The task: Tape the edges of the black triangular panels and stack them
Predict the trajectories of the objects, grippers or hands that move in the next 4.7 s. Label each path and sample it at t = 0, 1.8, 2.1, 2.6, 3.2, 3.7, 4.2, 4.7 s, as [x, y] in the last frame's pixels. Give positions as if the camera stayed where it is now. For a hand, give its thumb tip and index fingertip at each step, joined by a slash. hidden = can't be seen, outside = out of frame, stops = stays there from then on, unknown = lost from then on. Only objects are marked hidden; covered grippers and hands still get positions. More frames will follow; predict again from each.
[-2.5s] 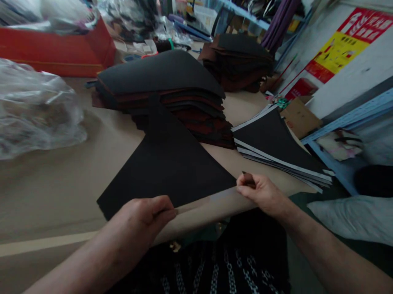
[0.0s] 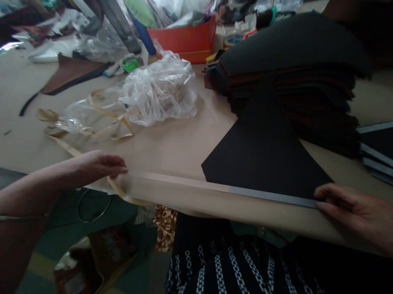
long beige-backed tape strip: [160, 177] [136, 171] [115, 165] [122, 164] [122, 161] [114, 165] [116, 165] [132, 168]
yellow-handled blade: [335, 198] [222, 174] [218, 182] [221, 197] [217, 204] [218, 205] [305, 156] [309, 132]
left hand: [127, 170]/[120, 178] [114, 158]/[107, 151] [189, 182]/[192, 174] [197, 180]/[192, 185] [195, 180]/[194, 185] [202, 193]/[203, 197] [211, 188]/[212, 196] [218, 184]/[217, 191]
right hand: [316, 205]/[315, 201] [214, 166]/[212, 174] [213, 179]/[207, 188] [213, 189]/[211, 187] [213, 192]/[209, 174] [214, 192]/[208, 185] [299, 146]/[293, 153] [297, 141]/[301, 142]

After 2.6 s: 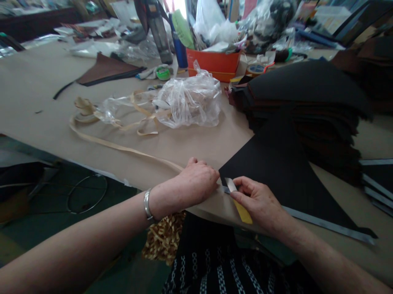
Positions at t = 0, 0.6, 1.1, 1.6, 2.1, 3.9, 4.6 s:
black triangular panel: [284, 170] [284, 170] [284, 170] [284, 170] [272, 169] [290, 221] [290, 221]
long beige-backed tape strip: [154, 158] [154, 155] [152, 157] [155, 156] [166, 162] [202, 164] [254, 191]
yellow-handled blade: [238, 202] [231, 208] [232, 210] [318, 175] [319, 156] [358, 241] [349, 220]
left hand: [215, 183]/[210, 187] [213, 183]/[211, 187] [221, 195]/[221, 199] [230, 192]/[229, 199] [235, 189]/[232, 196] [264, 226]/[254, 236] [321, 224]/[310, 230]
right hand: [232, 193]/[228, 191] [229, 196]/[225, 180] [229, 196]/[223, 189] [314, 166]/[306, 171] [307, 162]/[311, 163] [340, 240]/[327, 230] [335, 232]/[342, 238]

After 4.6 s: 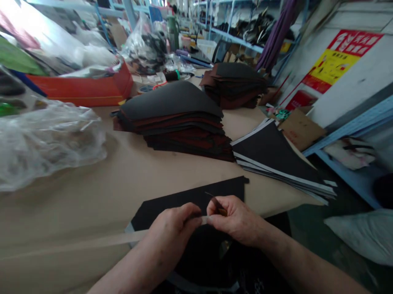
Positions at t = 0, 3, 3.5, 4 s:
long beige-backed tape strip: [104, 242] hidden [32, 242] [10, 245]
yellow-handled blade: [216, 203] hidden hidden [148, 188]

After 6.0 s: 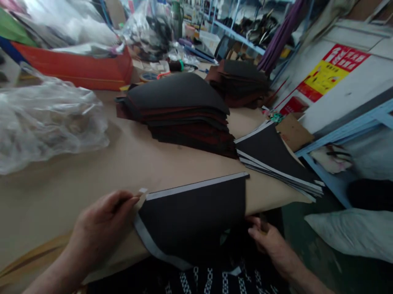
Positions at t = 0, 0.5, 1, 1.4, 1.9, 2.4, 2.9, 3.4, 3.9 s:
black triangular panel: [196, 220] [231, 193] [264, 149] stops
black triangular panel: [178, 91] [178, 91] [178, 91] [178, 91] [178, 91] [163, 87] [182, 41] [192, 178] [193, 176]
long beige-backed tape strip: [43, 252] [101, 216] [135, 195] [36, 250] [2, 269] [1, 269] outside outside [25, 266]
yellow-handled blade: [263, 224] hidden hidden hidden hidden hidden hidden [215, 215] [220, 206]
right hand: [247, 228]/[241, 222] [280, 169]/[269, 167] unknown

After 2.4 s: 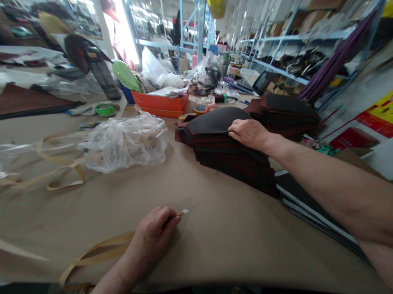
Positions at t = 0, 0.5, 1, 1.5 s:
black triangular panel: [218, 121] [243, 90] [231, 208] [238, 210]
long beige-backed tape strip: [101, 249] [98, 253] [91, 286] [120, 257]
yellow-handled blade: hidden hidden [254, 264] [269, 259]
left hand: [178, 216]/[173, 226] [178, 217]/[173, 227] [178, 229]/[174, 236] [234, 269]/[224, 291]
right hand: [230, 134]/[230, 134] [270, 107]/[265, 110] [255, 253]/[247, 251] [251, 275]/[247, 265]

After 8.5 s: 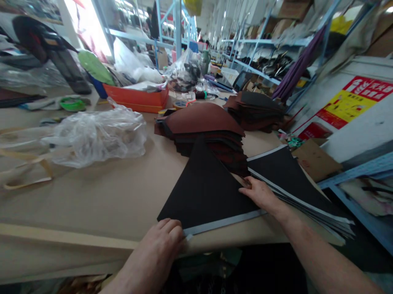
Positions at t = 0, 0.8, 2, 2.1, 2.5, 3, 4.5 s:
black triangular panel: [206, 192] [222, 222] [221, 232] stops
long beige-backed tape strip: [80, 239] [100, 230] [135, 223] [139, 222] [157, 222] [160, 220] [216, 213]
yellow-handled blade: [242, 181] hidden [257, 222] [254, 220] [251, 219] [252, 207] [277, 213]
left hand: [180, 236]/[181, 249] [187, 229]/[185, 237] [233, 229]/[224, 239] [233, 231]/[224, 240] [232, 232]/[224, 236] [230, 217]/[222, 227] [214, 211]/[203, 221]
right hand: [241, 187]/[242, 183] [236, 256]/[233, 252] [243, 229]/[237, 223] [239, 231]/[237, 230] [238, 227]/[242, 231] [243, 215]/[245, 220] [272, 215]/[275, 222]

